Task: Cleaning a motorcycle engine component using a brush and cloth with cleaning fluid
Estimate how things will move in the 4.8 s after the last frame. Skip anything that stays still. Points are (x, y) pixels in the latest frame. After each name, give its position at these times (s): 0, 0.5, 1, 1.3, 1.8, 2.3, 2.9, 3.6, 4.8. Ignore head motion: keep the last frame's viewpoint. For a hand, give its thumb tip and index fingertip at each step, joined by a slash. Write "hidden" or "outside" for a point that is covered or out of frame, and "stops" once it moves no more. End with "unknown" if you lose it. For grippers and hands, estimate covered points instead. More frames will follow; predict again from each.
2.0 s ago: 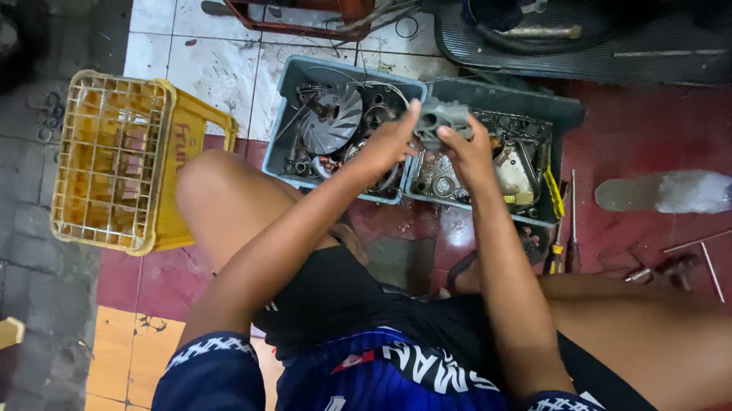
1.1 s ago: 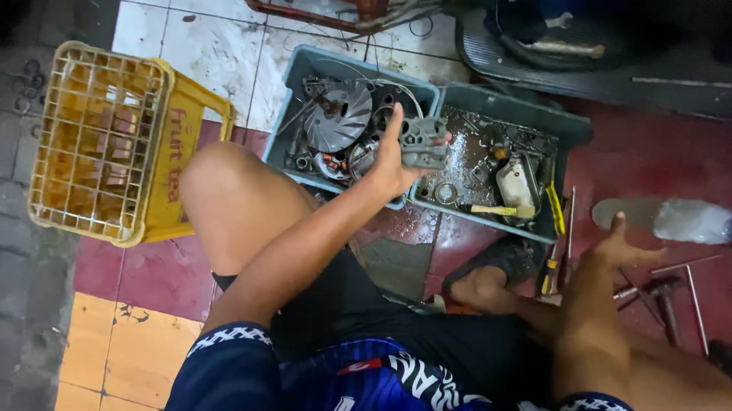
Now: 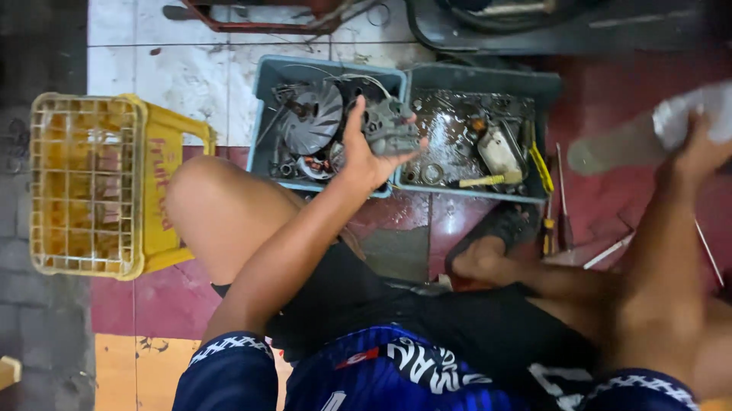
grey metal engine component: (390, 128) (397, 132) (398, 121) (409, 120) (400, 119) (395, 113) (394, 109) (410, 122) (395, 119)
clear plastic bottle with blue cap: (654, 135) (553, 171) (459, 223) (466, 210) (474, 210) (481, 206) (483, 198) (490, 205) (492, 214)
left hand: (361, 99)/(395, 105) (371, 107)/(396, 112) (379, 91)/(396, 98) (396, 92)/(408, 97) (379, 87)/(398, 106) (378, 93)/(396, 105) (375, 90)/(402, 94) (410, 104)/(412, 108) (379, 93)/(396, 94)
right hand: (693, 108)/(714, 104) (593, 109)/(569, 106) (437, 168)/(443, 183) (443, 162)/(452, 181) (452, 167)/(460, 185) (457, 169)/(456, 183) (444, 172)/(451, 186) (455, 169)/(458, 184) (448, 174)/(458, 184)

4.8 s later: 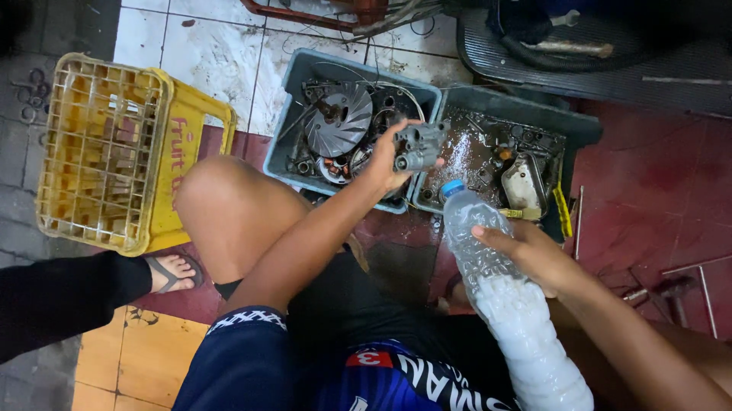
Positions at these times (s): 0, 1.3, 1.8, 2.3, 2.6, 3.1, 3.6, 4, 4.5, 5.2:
grey metal engine component: (419, 146) (430, 145) (446, 153) (436, 154) (436, 157) (435, 144) (425, 149) (423, 154) (419, 151) (417, 150)
clear plastic bottle with blue cap: (510, 303) (515, 298) (517, 294) (512, 304) (510, 310) (506, 305) (509, 302) (510, 299) (650, 189) (673, 219)
left hand: (407, 118)/(424, 121) (434, 121)/(429, 125) (448, 167)/(445, 134) (423, 174)/(445, 142) (436, 174)/(440, 135) (432, 133)/(441, 134) (414, 116)/(436, 129) (414, 115)/(448, 132) (405, 129)/(437, 131) (400, 120)/(428, 134)
right hand: (466, 225)/(472, 230) (481, 228)/(482, 237) (485, 222)/(486, 231) (475, 230)/(477, 239) (477, 229)/(477, 237) (476, 231)/(481, 236) (478, 229)/(483, 237) (474, 232)/(485, 232) (658, 164)/(675, 156) (677, 216)/(716, 226)

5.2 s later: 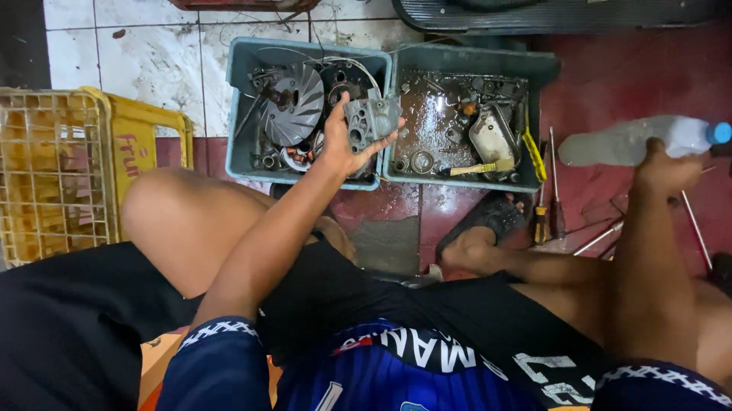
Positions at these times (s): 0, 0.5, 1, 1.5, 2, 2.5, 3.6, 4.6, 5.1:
grey metal engine component: (372, 121) (370, 118) (379, 124) (377, 129) (353, 111) (340, 95) (338, 102) stops
clear plastic bottle with blue cap: (642, 142) (629, 156) stops
yellow-handled wire brush: (533, 153) (533, 153) (526, 138) (485, 115) (338, 149) (332, 141) (332, 142) (326, 148) (324, 152)
left hand: (346, 92)/(381, 102) (337, 90)/(380, 98) (334, 86)/(346, 92) (359, 95)/(382, 95) (329, 85)/(348, 90) (317, 70)/(332, 75) (322, 70)/(331, 89) (318, 67)/(326, 80) (329, 73)/(339, 86)
right hand: (650, 139)/(688, 140) (592, 186)/(595, 187) (547, 157)/(552, 155) (521, 151)/(504, 115) (440, 170)/(418, 137) (431, 180)/(404, 151) (437, 179)/(410, 154) (433, 179)/(403, 160) (438, 176)/(413, 160)

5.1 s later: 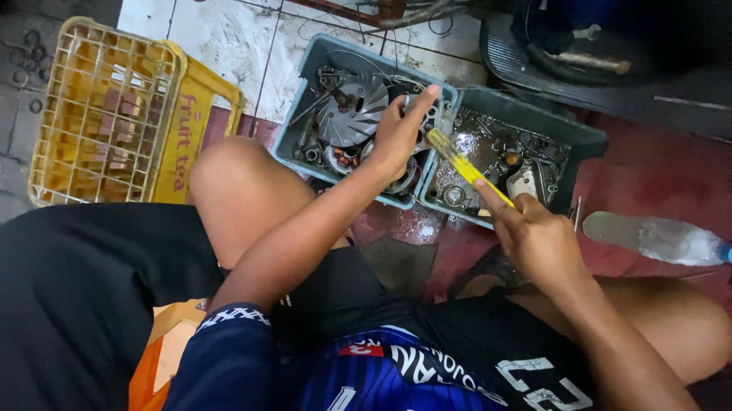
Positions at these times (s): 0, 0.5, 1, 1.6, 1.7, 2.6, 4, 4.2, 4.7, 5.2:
grey metal engine component: (424, 120) (427, 122) (434, 127) (434, 141) (437, 144) (451, 144) (447, 139) stops
yellow-handled wire brush: (465, 169) (473, 159) (465, 164) (488, 149) (490, 150) (490, 173) (498, 163) (489, 175) (498, 168) (490, 170)
left hand: (433, 93)/(424, 105) (420, 86)/(421, 97) (410, 96)/(435, 118) (436, 98)/(439, 115) (442, 101)/(442, 117) (453, 117)/(456, 128) (443, 109)/(453, 107) (440, 106)/(448, 105) (440, 105)/(448, 110) (441, 108)/(447, 118)
right hand: (498, 213)/(479, 191) (503, 218)/(489, 197) (495, 212)/(485, 179) (532, 197)/(518, 162) (533, 197)/(517, 159) (538, 205)/(522, 169) (543, 203)/(539, 174) (535, 211)/(526, 179) (544, 207)/(537, 178) (536, 210)/(530, 178)

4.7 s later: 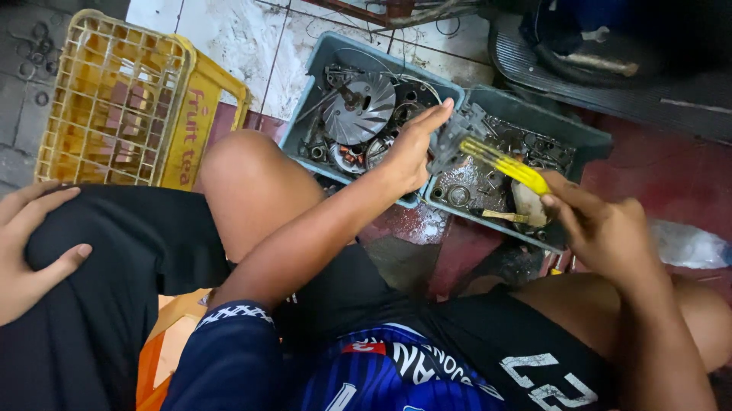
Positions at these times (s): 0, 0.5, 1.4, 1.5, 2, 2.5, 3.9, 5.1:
grey metal engine component: (456, 136) (458, 138) (454, 141) (451, 138) (449, 132) (444, 128) (431, 127) (448, 138)
yellow-handled wire brush: (509, 167) (501, 169) (490, 175) (496, 166) (476, 171) (477, 160) (485, 169) (500, 164)
left hand: (453, 103)/(459, 108) (453, 106)/(458, 116) (442, 100)/(470, 126) (440, 98)/(460, 125) (427, 98)/(446, 116) (427, 102)/(437, 118) (401, 86)/(424, 107) (435, 108)/(457, 114)
right hand: (555, 206)/(548, 178) (546, 209)/(540, 178) (529, 212)/(523, 179) (534, 205)/(530, 173) (497, 211)/(486, 188) (496, 205)/(486, 179) (514, 216)/(503, 188) (529, 216)/(523, 182)

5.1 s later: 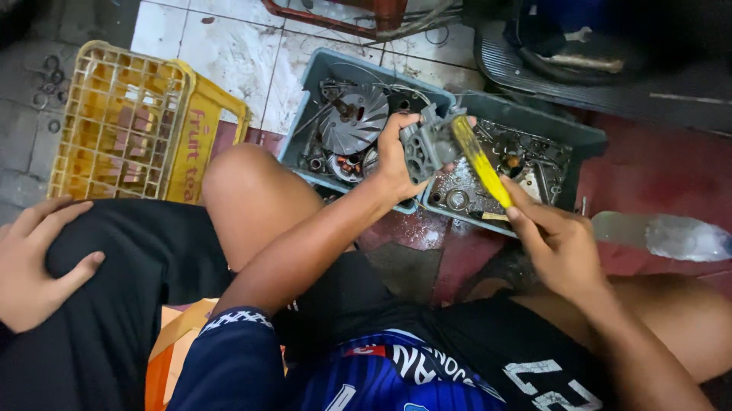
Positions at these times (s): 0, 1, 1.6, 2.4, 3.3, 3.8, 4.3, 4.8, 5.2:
grey metal engine component: (432, 143) (433, 145) (435, 142) (421, 132) (428, 140) (432, 136) (430, 135) (425, 131) (440, 138)
yellow-handled wire brush: (483, 164) (493, 155) (490, 155) (463, 173) (465, 160) (461, 147) (480, 151) (494, 159) (512, 116)
left hand: (418, 114)/(439, 118) (415, 113)/(440, 121) (420, 101)/(447, 119) (401, 101)/(431, 108) (430, 99)/(424, 97) (424, 98)/(415, 94) (410, 99)/(425, 103) (408, 89)/(444, 105) (418, 101)/(451, 114)
right hand: (513, 214)/(506, 181) (524, 205)/(519, 173) (515, 204)/(504, 185) (494, 217)/(482, 188) (497, 207)/(486, 172) (493, 199)/(485, 160) (519, 196)/(512, 162) (537, 203)/(527, 169) (497, 176)/(501, 155)

